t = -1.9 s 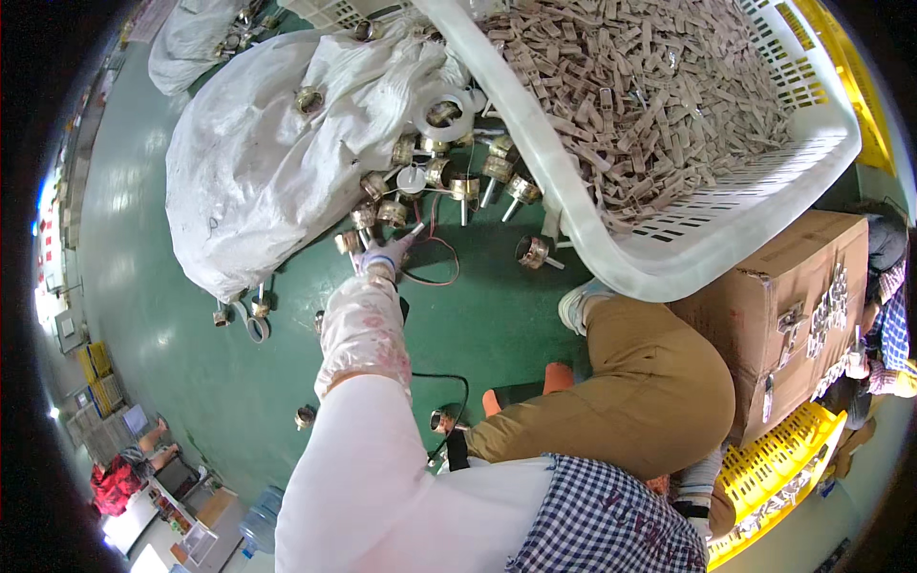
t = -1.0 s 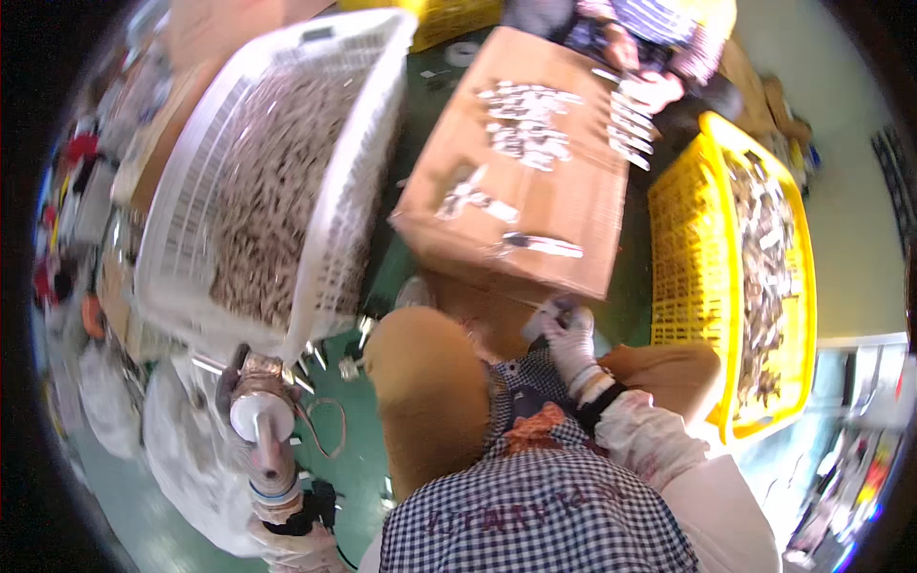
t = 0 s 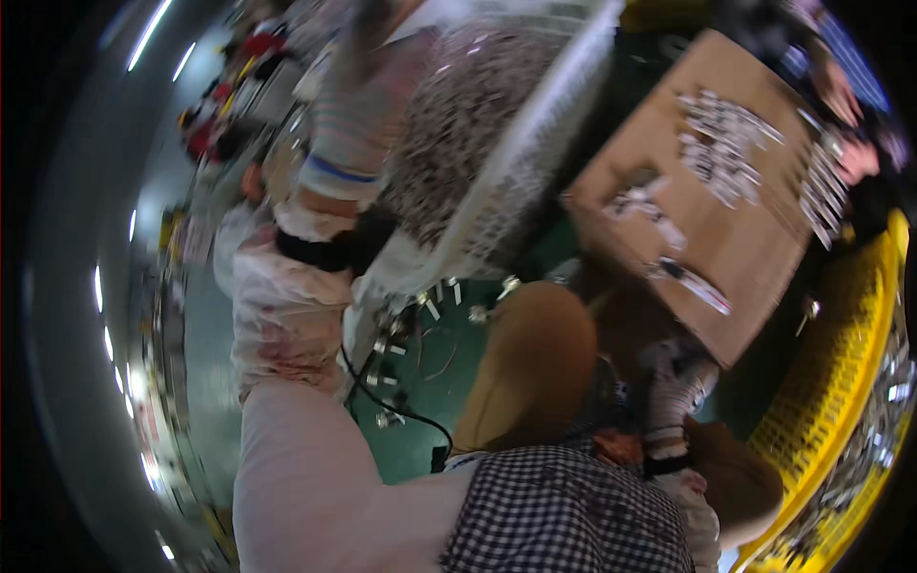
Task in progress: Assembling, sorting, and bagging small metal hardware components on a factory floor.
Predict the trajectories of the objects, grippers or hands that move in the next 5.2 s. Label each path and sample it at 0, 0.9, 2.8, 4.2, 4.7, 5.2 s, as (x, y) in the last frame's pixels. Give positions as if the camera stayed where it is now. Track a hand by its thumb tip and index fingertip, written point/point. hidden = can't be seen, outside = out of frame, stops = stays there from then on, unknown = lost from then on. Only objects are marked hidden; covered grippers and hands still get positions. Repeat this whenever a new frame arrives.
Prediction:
large white woven sack: (365, 308) (297, 335) (334, 350) (334, 356) (332, 347) (332, 347)
left hand: (428, 37)/outside (336, 340)/(336, 342) (373, 315)/(351, 318) (372, 379)/(364, 382) (396, 354)/(396, 317) (422, 363)/(414, 330)
right hand: (656, 354)/(675, 343) (682, 362)/(685, 352) (700, 351)/(708, 345) (705, 348)/(717, 340) (705, 362)/(719, 352) (699, 362)/(713, 350)

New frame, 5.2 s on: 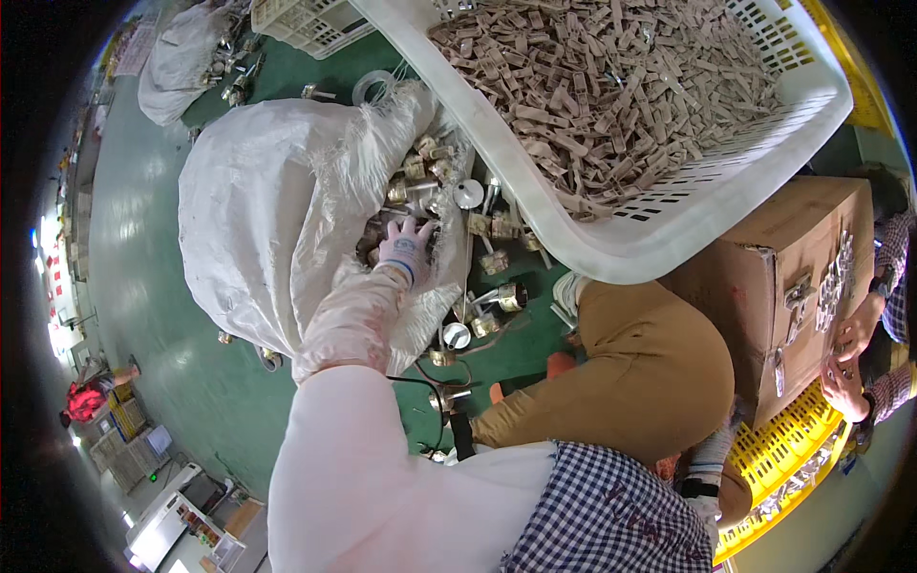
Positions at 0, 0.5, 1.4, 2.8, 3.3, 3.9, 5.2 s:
roll of white tape: hidden hidden hidden (700, 392) hidden hidden (718, 425)
handful of round metal parts with shafts: (390, 229) (412, 225) (446, 247) (529, 306) (754, 482) (780, 417) (727, 410)
left hand: (420, 269)/(419, 221) (413, 269)/(425, 232) (436, 249)/(436, 222) (528, 325)/(530, 267) (748, 498)/(769, 486) (779, 426)/(798, 413) (768, 385)/(790, 374)
right hand: (715, 404)/(722, 394) (715, 401)/(726, 390) (713, 401)/(725, 387) (694, 385)/(709, 379) (684, 361)/(704, 353) (690, 355)/(697, 335) (693, 431)/(732, 422)

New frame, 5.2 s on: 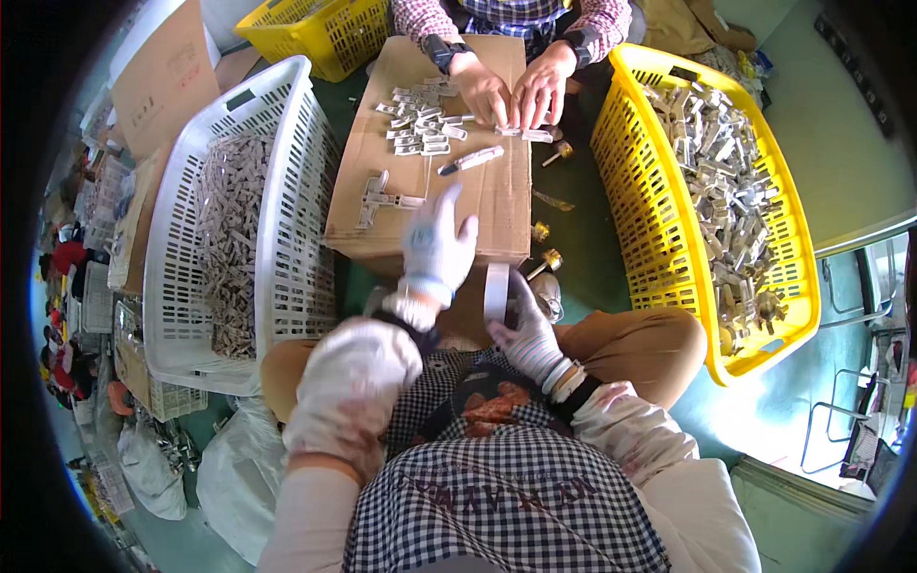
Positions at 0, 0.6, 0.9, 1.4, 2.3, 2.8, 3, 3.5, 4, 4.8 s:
roll of white tape: (497, 292) (499, 296) (502, 292) (502, 334) (505, 310) (511, 308) (508, 309) (504, 311) (504, 312) (496, 323)
white-handled knife: (471, 159) (443, 152) (434, 171) (434, 171) (421, 184) (598, 250) (581, 283) (556, 298) (544, 311) (550, 299)
left hand: (466, 224)/(457, 194) (433, 174)/(422, 172) (415, 189)/(404, 161) (513, 306)/(500, 286) (505, 285)/(508, 282) (509, 282)/(511, 279) (505, 282)/(507, 280) (504, 283)/(506, 279) (505, 284)/(507, 281) (500, 296)/(501, 300)
right hand: (485, 326)/(506, 272) (482, 329)/(490, 317) (484, 342)/(490, 312) (494, 368)/(496, 343) (430, 193)/(437, 183) (587, 270)/(584, 268) (579, 301)/(573, 296) (556, 316)/(553, 306) (549, 326)/(544, 310) (548, 306)/(557, 298)

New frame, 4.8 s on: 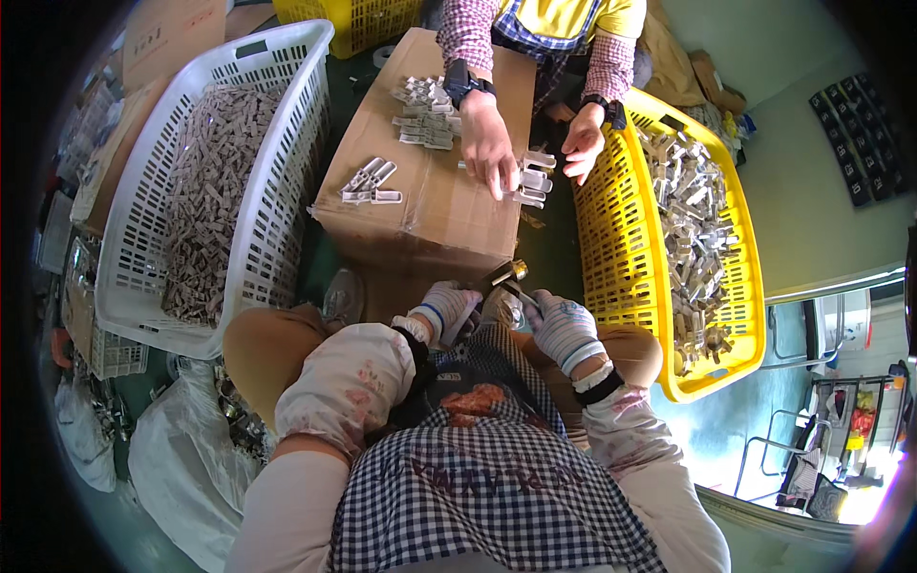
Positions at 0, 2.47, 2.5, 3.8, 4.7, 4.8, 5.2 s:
roll of white tape: (466, 321) (400, 175) stops
white-handled knife: (527, 302) (437, 168) stops
left hand: (477, 293)/(476, 298) (332, 219)/(341, 164) (324, 209)/(332, 156) outside outside outside outside
right hand: (526, 308)/(534, 303) (513, 185)/(514, 163) (524, 185)/(523, 164) (690, 94)/(668, 105) (742, 428)/(732, 415) (702, 456)/(690, 438) (552, 456)/(548, 432)

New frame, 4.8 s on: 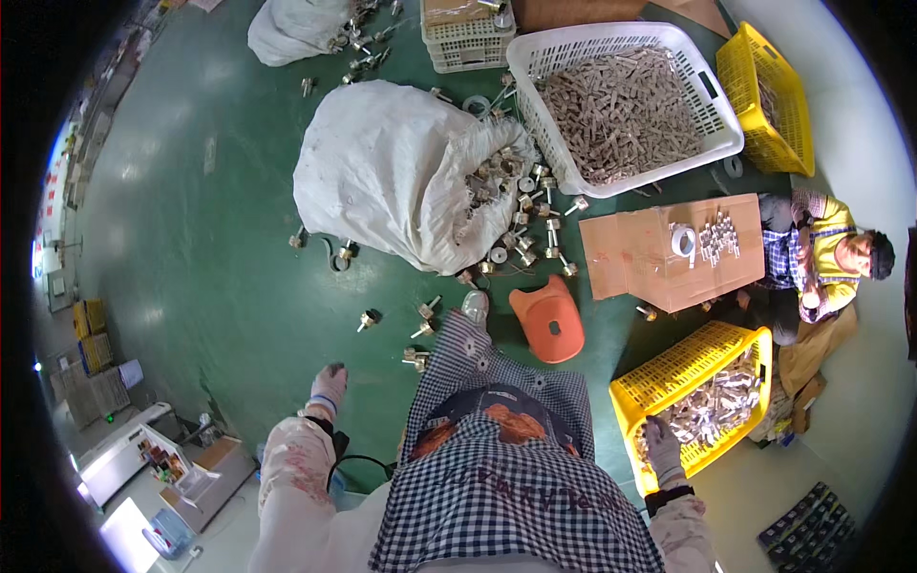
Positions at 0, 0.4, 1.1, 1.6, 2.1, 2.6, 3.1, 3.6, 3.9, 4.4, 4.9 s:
large white woven sack: (408, 172) (408, 172) (408, 172) (393, 167) (392, 169) (392, 229) (597, 331) (601, 345) (587, 341) (593, 343) (671, 398)
orange plastic stool: (550, 321) (550, 321) (550, 324) (556, 401) stops
left hand: (341, 366)/(338, 363) (319, 364)/(311, 357) (317, 195)/(299, 186) (293, 190)/(296, 193) (300, 180)/(310, 183) (263, 188)/(282, 192) (486, 320)/(493, 314) (625, 379)/(623, 374) (622, 374)/(618, 371) (653, 371)/(649, 372) (807, 443)/(799, 441)
right hand: (645, 431)/(645, 425) (593, 380)/(598, 373) (524, 315)/(540, 304) (428, 254)/(456, 236) (388, 216)/(392, 220) (429, 268)/(478, 234) (769, 377)/(756, 369) (545, 383)/(549, 361) (567, 385)/(549, 363) (595, 378)/(585, 365) (750, 438)/(752, 423)

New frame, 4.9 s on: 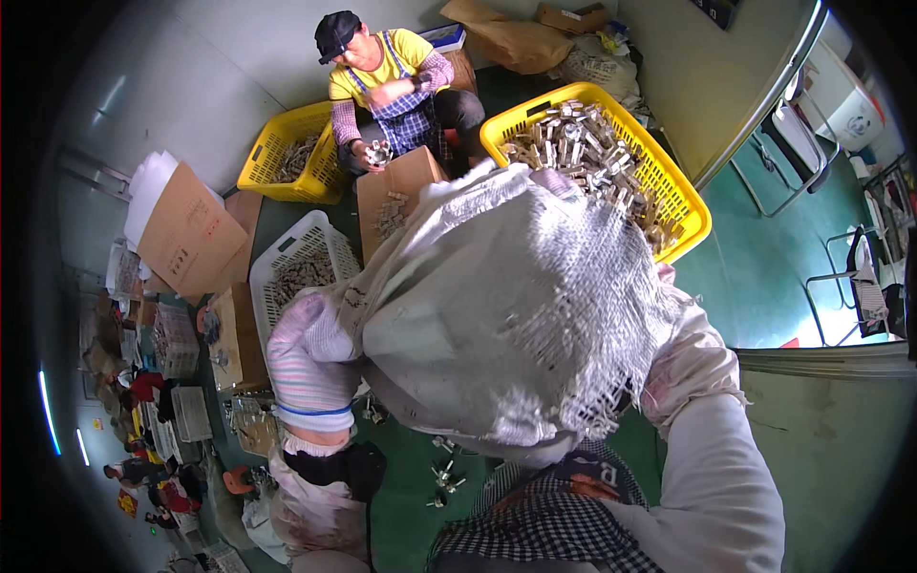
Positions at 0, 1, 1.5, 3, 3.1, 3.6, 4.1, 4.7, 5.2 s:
large white woven sack: (502, 308) (477, 395) (472, 413) (374, 452) (365, 457) (335, 534) (401, 486) stops
left hand: (303, 303)/(327, 290) (423, 517)/(429, 516) (457, 538)/(459, 536) (376, 558)/(378, 554) (375, 563)/(377, 559) outside outside (390, 489)/(394, 485) (336, 410)/(341, 409)
right hand: (522, 177)/(505, 181) (505, 371)/(521, 349) (485, 353)/(501, 336) (154, 524)/(160, 508) (155, 534)/(160, 518) outside (451, 477)/(458, 469) (661, 407)/(663, 403) (573, 411)/(572, 412)

